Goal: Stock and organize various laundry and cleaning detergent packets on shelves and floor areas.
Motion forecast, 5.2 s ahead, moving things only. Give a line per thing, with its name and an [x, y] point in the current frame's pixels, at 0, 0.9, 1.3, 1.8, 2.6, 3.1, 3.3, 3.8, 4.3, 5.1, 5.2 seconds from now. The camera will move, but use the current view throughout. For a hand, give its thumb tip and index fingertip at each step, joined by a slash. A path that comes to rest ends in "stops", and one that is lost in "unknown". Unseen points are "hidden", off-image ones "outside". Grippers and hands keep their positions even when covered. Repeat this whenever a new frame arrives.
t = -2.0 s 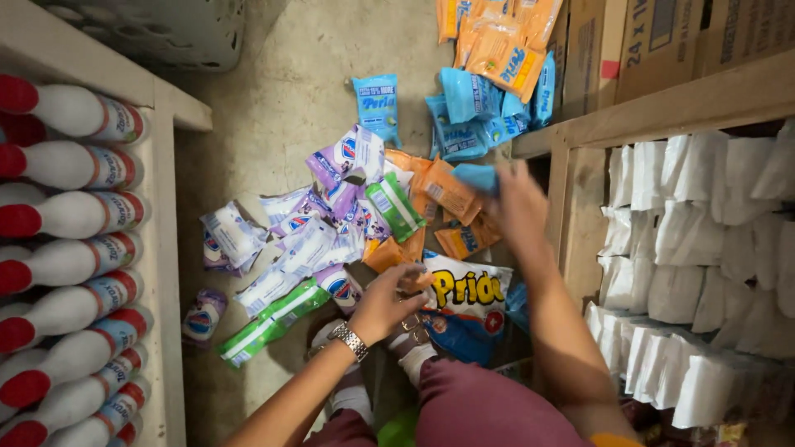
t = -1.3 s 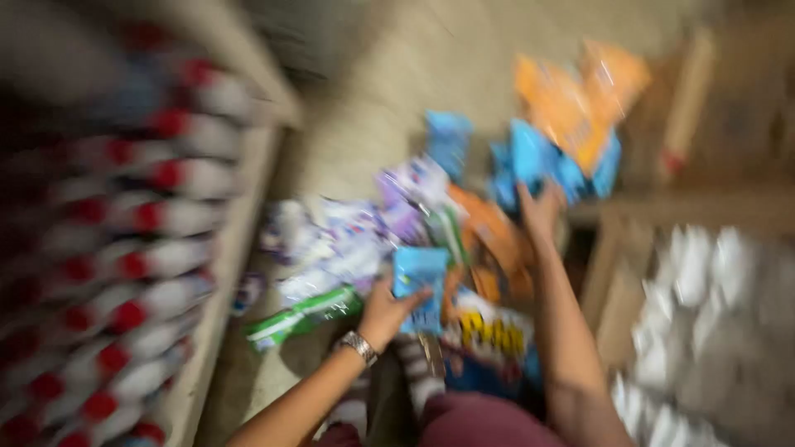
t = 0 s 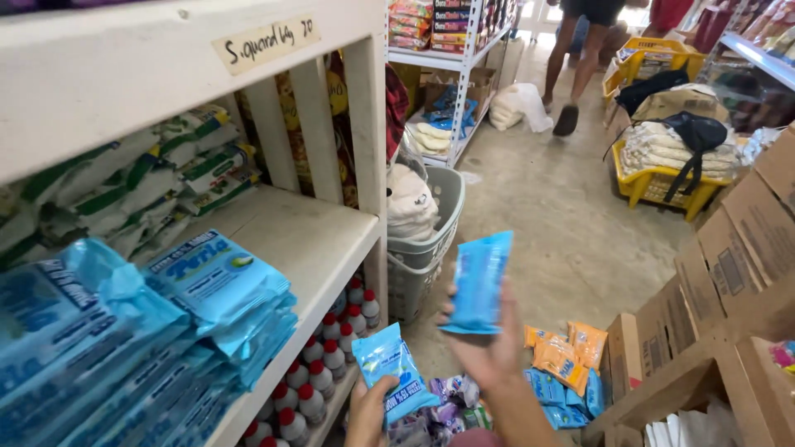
blue Perla soap packet: [393, 370] [376, 376] [377, 377] [375, 374] [376, 382] [362, 380] [371, 377] [397, 365] [395, 357] [404, 356] [414, 353]
blue Perla soap packet: [478, 283] [430, 307] [425, 308] [421, 308] [408, 357] [387, 348] [397, 329] [246, 235] [243, 243] stops
left hand: [393, 377]/[389, 361] [369, 378]/[372, 374] [370, 376]/[372, 374] [369, 373]/[370, 372] [380, 369]/[384, 355] [368, 364]/[370, 352] [369, 362]/[370, 348] [387, 365]/[387, 356] [379, 363]/[382, 349] [378, 352]/[381, 338] [386, 353]/[389, 343]
right hand: [502, 282]/[455, 275] [438, 310]/[427, 298] [432, 312]/[424, 299] [420, 331]/[423, 301] [411, 336]/[404, 315] [400, 353]/[394, 330] [421, 328]/[409, 312] [286, 219]/[265, 199] [273, 228]/[268, 209] [422, 341]/[414, 306] [434, 325]/[430, 292]

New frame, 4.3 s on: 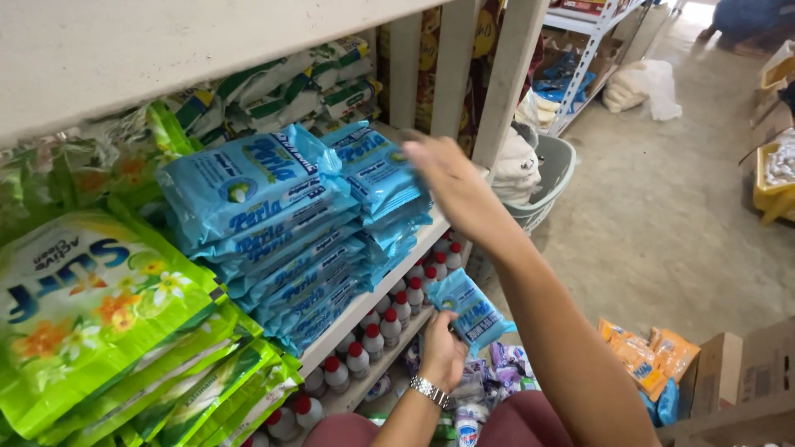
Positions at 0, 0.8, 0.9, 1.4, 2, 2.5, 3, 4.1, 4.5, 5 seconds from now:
blue Perla soap packet: [470, 310] [489, 308] [499, 308] [478, 295] [394, 151] [381, 168] [381, 168] [381, 168] hidden hidden
left hand: [452, 312]/[456, 301] [462, 299]/[465, 288] [471, 301]/[473, 294] [469, 305]/[457, 290] [471, 307]/[480, 299] [470, 303]/[479, 296] [447, 298]/[452, 286] [447, 293]/[444, 278] [494, 331]/[498, 322] [514, 341]/[518, 338]
right hand: [417, 159]/[408, 144] [505, 300]/[503, 268] [520, 289]/[520, 259] [536, 296]/[511, 294] [412, 114]/[404, 83] [446, 126]/[434, 103] [457, 186]/[424, 165] [461, 218]/[450, 179] [565, 378]/[556, 369] outside/[572, 445]

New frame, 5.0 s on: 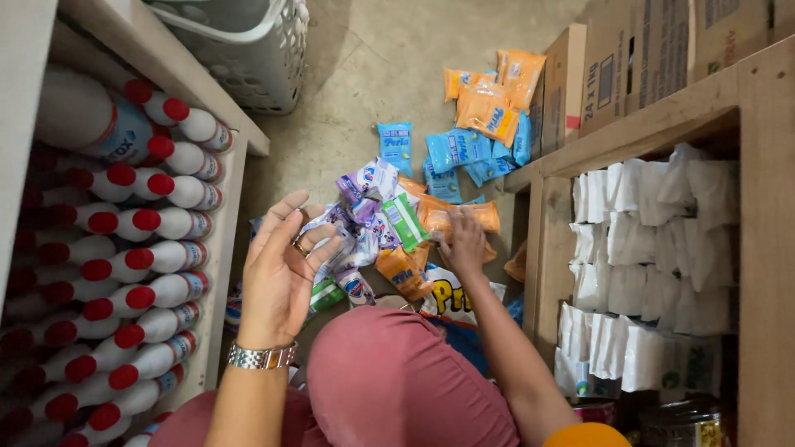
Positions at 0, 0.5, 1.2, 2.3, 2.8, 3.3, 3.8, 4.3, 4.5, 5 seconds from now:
blue Perla soap packet: [441, 183] [441, 183] [448, 187] [378, 227] [333, 206] [329, 204] [301, 216] [253, 237] [201, 254] [165, 283]
blue Perla soap packet: hidden [477, 203] [477, 203] [477, 203] [477, 203] [477, 203] [461, 209] [222, 263] [153, 301] [118, 345]
orange Perla soap packet: [437, 219] [434, 225] [392, 264] stops
left hand: [293, 217]/[303, 199] [327, 226]/[335, 211] [366, 241]/[356, 212] [385, 242]/[369, 218] [326, 215]/[331, 205] [326, 214]/[327, 200] [297, 223]/[300, 204] [257, 230]/[270, 203] [214, 244]/[237, 213] [177, 274]/[213, 245]
right hand: [445, 241]/[454, 216] [443, 225]/[432, 223] [433, 208]/[442, 200] [395, 244]/[395, 219] [451, 210]/[454, 197] [463, 231]/[457, 210] [457, 231]/[472, 195] [290, 200]/[297, 153] [250, 211]/[252, 165] [227, 244]/[218, 195]

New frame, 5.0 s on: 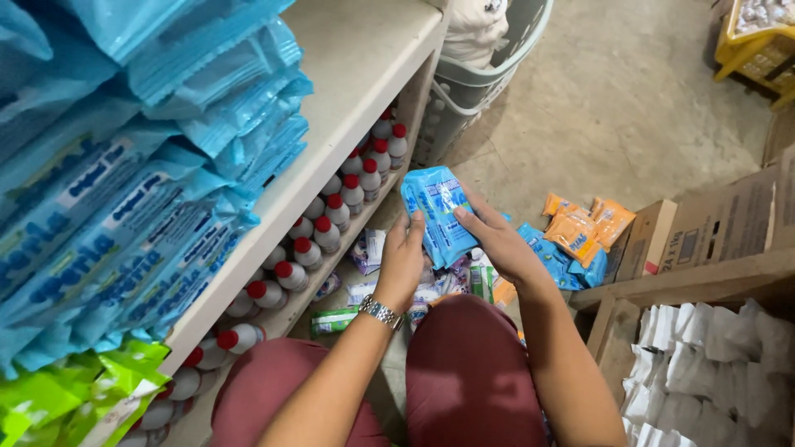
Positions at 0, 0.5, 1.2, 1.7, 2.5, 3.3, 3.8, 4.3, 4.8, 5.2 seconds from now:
blue Perla soap packet: [420, 211] [348, 86] [305, 76] hidden hidden [316, 84] stops
blue Perla soap packet: [442, 214] [373, 78] [308, 63] hidden hidden [301, 67] [301, 67] [301, 67] hidden hidden
blue Perla soap packet: [544, 252] [544, 252] [544, 252] [544, 252] [527, 253] [503, 239] [470, 227] [392, 74] [315, 58] [382, 84]
left hand: [420, 212]/[435, 210] [338, 188]/[372, 173] [385, 192]/[410, 193] [464, 214]/[467, 209] [487, 242]/[486, 233] [481, 232]/[481, 220] [464, 224]/[453, 206] [363, 172]/[394, 157] [386, 184]/[411, 177] [461, 222]/[464, 216]
right hand: [459, 210]/[454, 184] [390, 79]/[375, 55] [309, 63]/[311, 54] [505, 248]/[509, 235] [521, 271]/[533, 261] [516, 232]/[507, 219] [493, 240]/[481, 226] [431, 85]/[407, 67] [326, 26]/[318, 22] [480, 262]/[472, 255]

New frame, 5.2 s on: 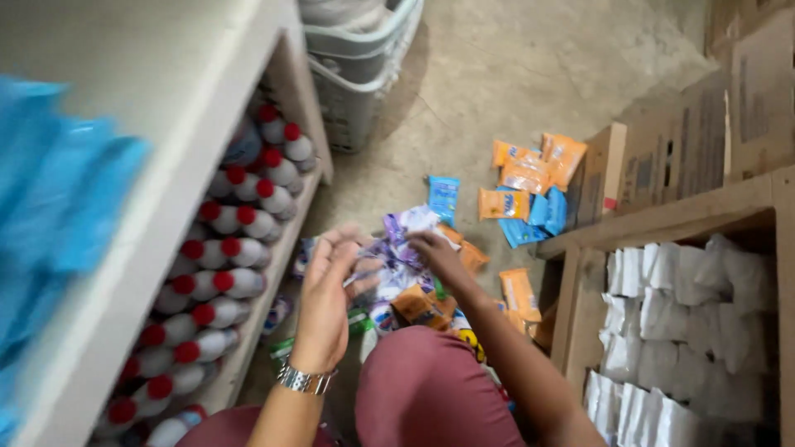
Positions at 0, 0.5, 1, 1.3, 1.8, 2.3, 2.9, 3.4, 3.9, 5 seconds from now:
blue Perla soap packet: [442, 199] [442, 199] [428, 186] [442, 204] [458, 220] [437, 211] [431, 198] [426, 211] [366, 211] [245, 254]
blue Perla soap packet: [520, 232] [520, 232] [520, 232] [520, 232] [520, 232] [520, 232] [509, 217] [488, 194] [416, 216] outside
orange Perla soap packet: [519, 294] [519, 294] [519, 294] [519, 294] [519, 294] [515, 263] [522, 256] stops
left hand: [340, 244]/[348, 228] [403, 243]/[405, 234] [405, 240]/[407, 232] [411, 246]/[405, 235] [443, 251]/[432, 240] [413, 246]/[407, 231] [413, 239]/[407, 223] [405, 234]/[403, 221] [380, 221]/[365, 205] [294, 237]/[263, 204]
right hand: [415, 241]/[406, 234] [424, 211]/[440, 201] [420, 211]/[437, 207] [434, 223]/[440, 217] [472, 263]/[460, 261] [519, 243]/[515, 240] [512, 228]/[512, 233] [500, 230]/[508, 216] [424, 226]/[413, 210] outside

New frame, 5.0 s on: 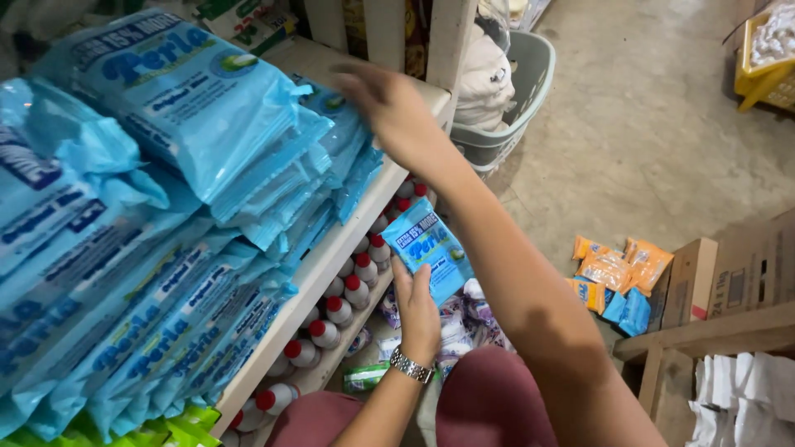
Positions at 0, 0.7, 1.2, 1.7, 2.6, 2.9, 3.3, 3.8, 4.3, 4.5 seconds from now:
blue Perla soap packet: [429, 251] [398, 103] [310, 122] hidden hidden hidden hidden hidden hidden hidden
strip of white and purple sachets: hidden hidden hidden hidden [431, 329] [437, 324] [471, 305] [427, 300] [438, 309] [447, 303]
left hand: [425, 264]/[404, 237] [421, 261]/[424, 231] [440, 263]/[441, 238] [436, 265]/[427, 245] [460, 299]/[456, 286] [470, 299]/[468, 285] [458, 308]/[449, 290] [434, 263]/[447, 258] [418, 268]/[398, 234] [442, 275]/[450, 252]
right hand: [351, 88]/[345, 74] [432, 87]/[433, 47] [313, 88]/[300, 71] [464, 151]/[462, 151] [450, 337]/[446, 322] [444, 340]/[439, 326] [475, 323]/[468, 305] [460, 315]/[458, 286] [489, 306]/[480, 246] [509, 282]/[499, 221]

